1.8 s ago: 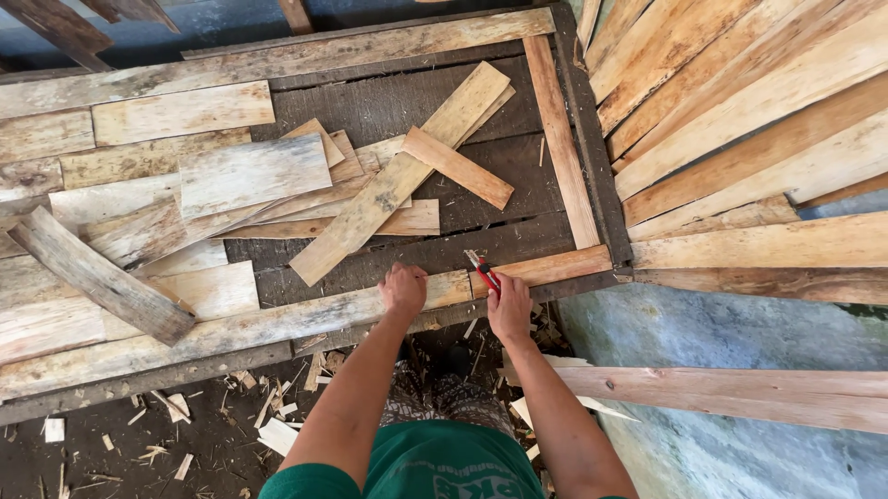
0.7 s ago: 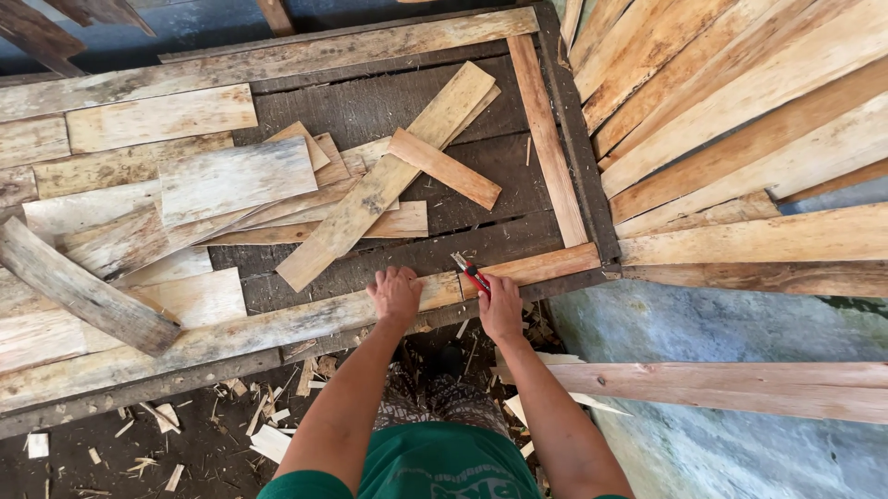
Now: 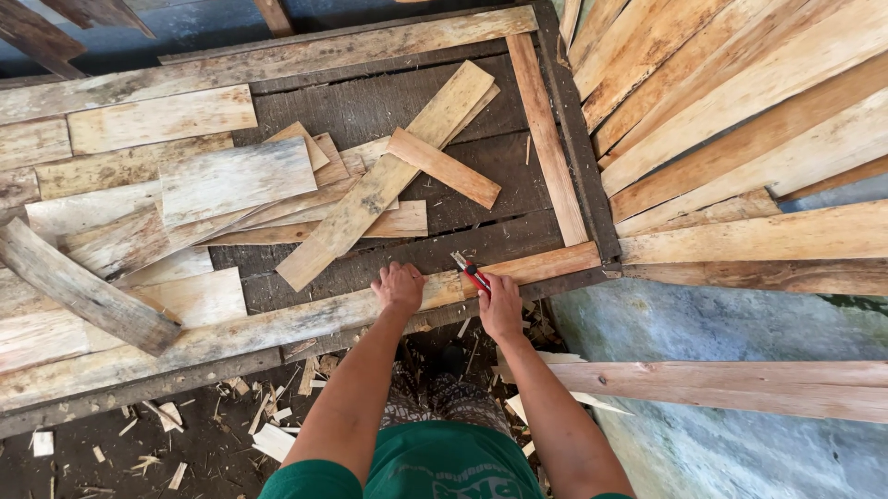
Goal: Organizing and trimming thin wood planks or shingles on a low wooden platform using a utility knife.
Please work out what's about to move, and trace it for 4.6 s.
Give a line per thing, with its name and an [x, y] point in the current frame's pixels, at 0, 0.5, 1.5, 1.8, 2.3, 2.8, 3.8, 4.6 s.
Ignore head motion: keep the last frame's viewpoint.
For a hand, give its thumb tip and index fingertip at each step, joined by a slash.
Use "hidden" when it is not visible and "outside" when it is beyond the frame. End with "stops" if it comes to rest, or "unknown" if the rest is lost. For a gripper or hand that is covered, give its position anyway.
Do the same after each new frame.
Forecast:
red utility knife: [472, 273] [477, 272] [459, 272] [450, 268] [488, 222] [542, 174] stops
left hand: [426, 278]/[417, 278] [428, 283]/[438, 271] [439, 300]/[445, 276] [438, 301]/[444, 278] [461, 258]/[458, 253] [507, 203]/[501, 190] [533, 194]/[529, 179] [529, 205]/[529, 185]
right hand: [481, 290]/[486, 274] [481, 289]/[486, 273] [481, 292]/[486, 275] [483, 291]/[487, 275] [491, 262]/[501, 249] [541, 226]/[554, 207] [545, 229]/[555, 208] [532, 249]/[541, 220]

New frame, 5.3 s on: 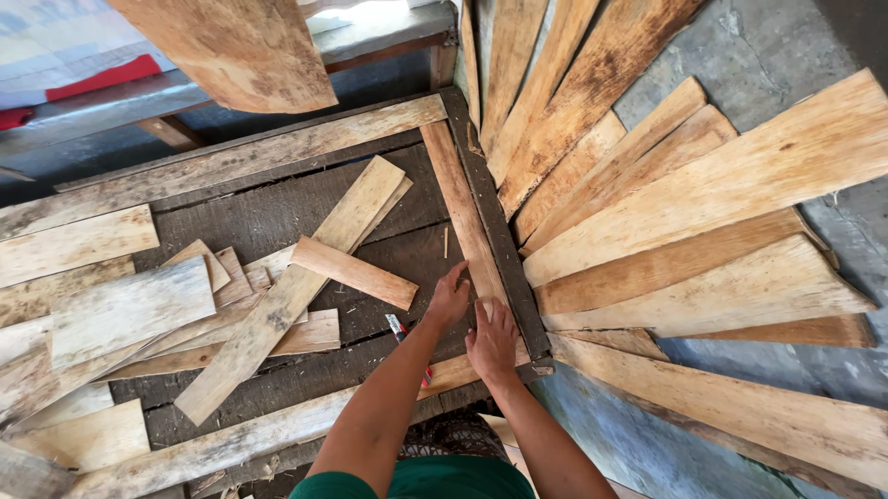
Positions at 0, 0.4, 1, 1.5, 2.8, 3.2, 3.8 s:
red utility knife: [401, 334] [401, 334] [372, 370] [263, 398] [227, 312] [225, 368] [144, 400]
short orange-brown plank: [355, 272] [355, 272] [355, 272] [355, 272] [351, 258] [370, 295] [386, 293]
long yellowish speckled plank: [291, 291] [291, 291] [291, 291] [283, 297] [299, 287] [276, 273] [312, 285]
long tan plank with dark edge: [215, 352] [215, 352] [233, 351] [218, 355] stops
left hand: [466, 281]/[466, 260] [426, 302]/[424, 291] [352, 337]/[349, 352] [279, 355]/[238, 327] [251, 348]/[249, 329] [216, 337]/[225, 338] [230, 359]/[244, 367]
right hand: [471, 332]/[480, 300] [443, 335]/[447, 321] [419, 343]/[425, 327] [372, 339]/[386, 332] [356, 293]/[373, 266] [344, 314]/[378, 302] [305, 323]/[313, 318]

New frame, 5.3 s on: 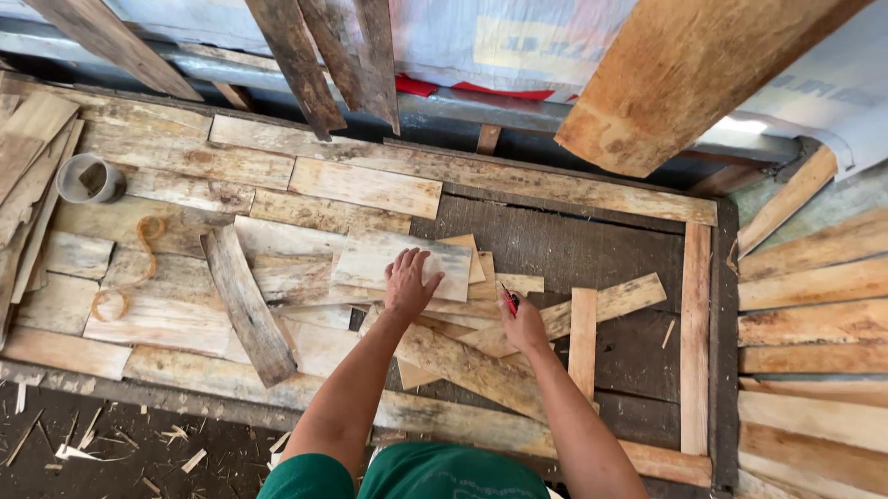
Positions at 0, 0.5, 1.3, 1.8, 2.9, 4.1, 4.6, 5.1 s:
red utility knife: [509, 301] [485, 259] [527, 296] [542, 326] [572, 334] [508, 278] [524, 269] [553, 282]
wide grey-white plank: [402, 266] [404, 270] [422, 305] [435, 330] [424, 350] [408, 344] stops
wide tan plank: [466, 252] [466, 252] [471, 279] [470, 304] [495, 344] stops
long mottled beige plank: [437, 333] [437, 333] [437, 333] [437, 333] [437, 333] [382, 263] [378, 258] [424, 221]
thin pale beige plank: [336, 281] [336, 281] [336, 281] [376, 286] [410, 287] stops
left hand: [442, 275]/[426, 252] [444, 259]/[424, 234] [458, 276]/[445, 270] [425, 280]/[421, 292] [438, 303]/[435, 297] [421, 277]/[414, 284] [419, 265]/[416, 247] [431, 261]/[427, 248]
right hand: [500, 299]/[504, 292] [477, 256]/[483, 244] [515, 289]/[509, 291] [523, 327]/[524, 316] [563, 332]/[572, 333] [492, 281]/[504, 277] [507, 267]/[507, 268] [540, 271]/[540, 270]

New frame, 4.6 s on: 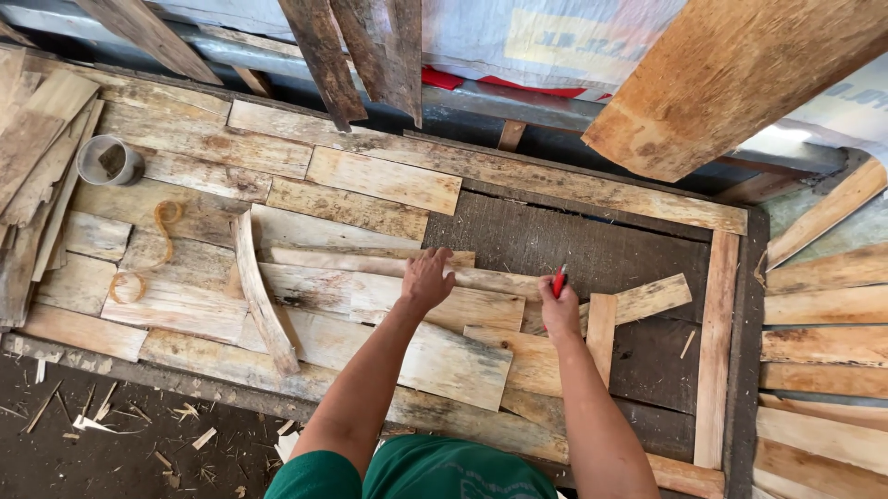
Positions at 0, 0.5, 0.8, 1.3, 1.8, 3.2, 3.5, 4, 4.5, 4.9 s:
red utility knife: [559, 283] [588, 297] [568, 304] [542, 292] [527, 290] [579, 289] [591, 293] [622, 297] [643, 293] [645, 279]
long mottled beige plank: [416, 270] [460, 230] [427, 310] [433, 334] stops
medium pale yellow plank: [393, 254] [393, 254] [393, 254] [397, 272] [424, 255] [477, 229] [489, 240] [536, 243] [559, 239] [556, 233]
left hand: [452, 274]/[449, 255] [466, 272]/[462, 258] [483, 287]/[475, 282] [439, 278]/[443, 269] [493, 268]/[505, 248] [441, 232]/[441, 236] [451, 246]/[451, 244] [484, 251]/[485, 250] [490, 250]/[466, 245] [487, 248]/[467, 245]
right hand: [541, 280]/[541, 280] [576, 285]/[574, 284] [555, 303]/[551, 305] [535, 292]/[540, 290] [511, 286]/[508, 290] [562, 278]/[566, 275] [576, 280]/[582, 272] [605, 284]/[608, 286] [625, 282]/[645, 279] [625, 270]/[644, 265]

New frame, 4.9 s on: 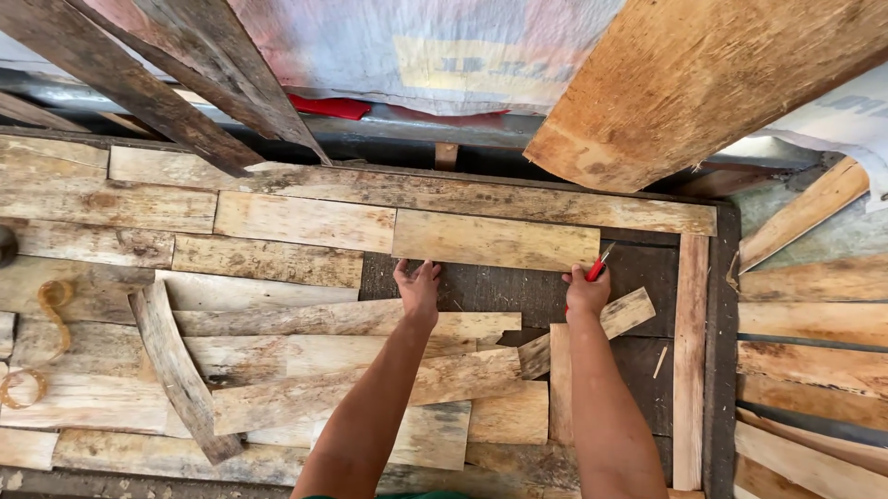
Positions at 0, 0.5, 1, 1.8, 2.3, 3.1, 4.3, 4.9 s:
red utility knife: [597, 270] [599, 274] [601, 274] [603, 277] [605, 282] [595, 258] [519, 260] [517, 252]
medium pale yellow plank: [495, 243] [495, 243] [496, 243] [497, 243] [496, 247] [511, 351] [501, 260] [503, 255]
left hand: [428, 262]/[408, 259] [423, 268]/[409, 261] [423, 267]/[410, 261] [422, 268]/[410, 262] [422, 270]/[410, 264] [521, 296]/[522, 297] [443, 271]/[436, 271] [464, 294]/[453, 259]
right hand: [576, 264]/[595, 256] [583, 267]/[597, 261] [583, 267]/[599, 260] [584, 270]/[596, 266] [589, 275]/[594, 273] [573, 249]/[573, 247] [508, 293]/[526, 239] [514, 287]/[525, 233]

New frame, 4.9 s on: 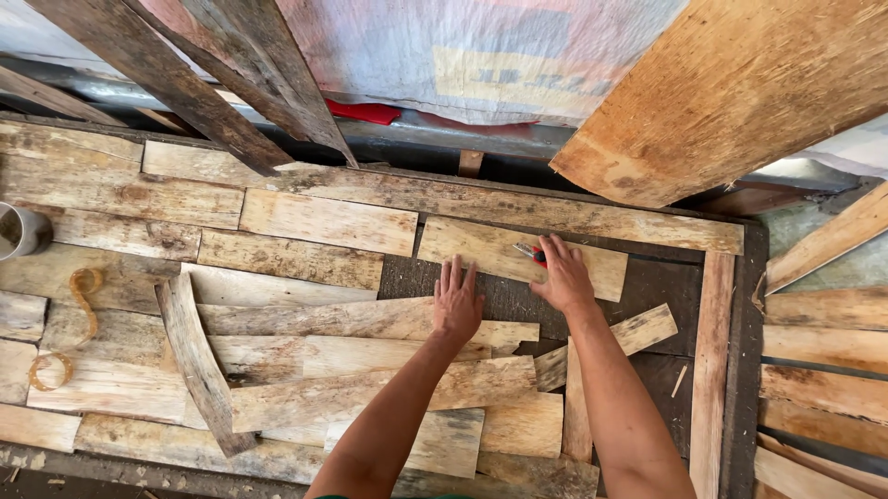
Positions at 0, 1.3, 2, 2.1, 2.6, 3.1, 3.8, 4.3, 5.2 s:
red utility knife: [536, 255] [556, 269] [611, 270] [610, 269] [612, 272] [627, 283] [598, 316] [570, 346] [555, 399]
long mottled beige plank: [384, 392] [384, 392] [384, 392] [384, 392] [384, 392] [384, 392] [384, 392] [384, 392] [393, 449]
left hand: [480, 295]/[470, 259] [483, 301]/[466, 259] [483, 302]/[467, 258] [483, 303]/[467, 258] [481, 298]/[465, 258] [479, 299]/[464, 261] [512, 345]/[512, 336] [500, 367]/[501, 350] [457, 439]/[455, 394]
right hand: [531, 290]/[545, 236] [546, 276]/[568, 255] [598, 282]/[617, 264] [598, 282]/[616, 263] [600, 280]/[619, 265] [617, 279]/[634, 272] [585, 310]/[587, 307] [565, 359]/[581, 338] [545, 405]/[549, 404]

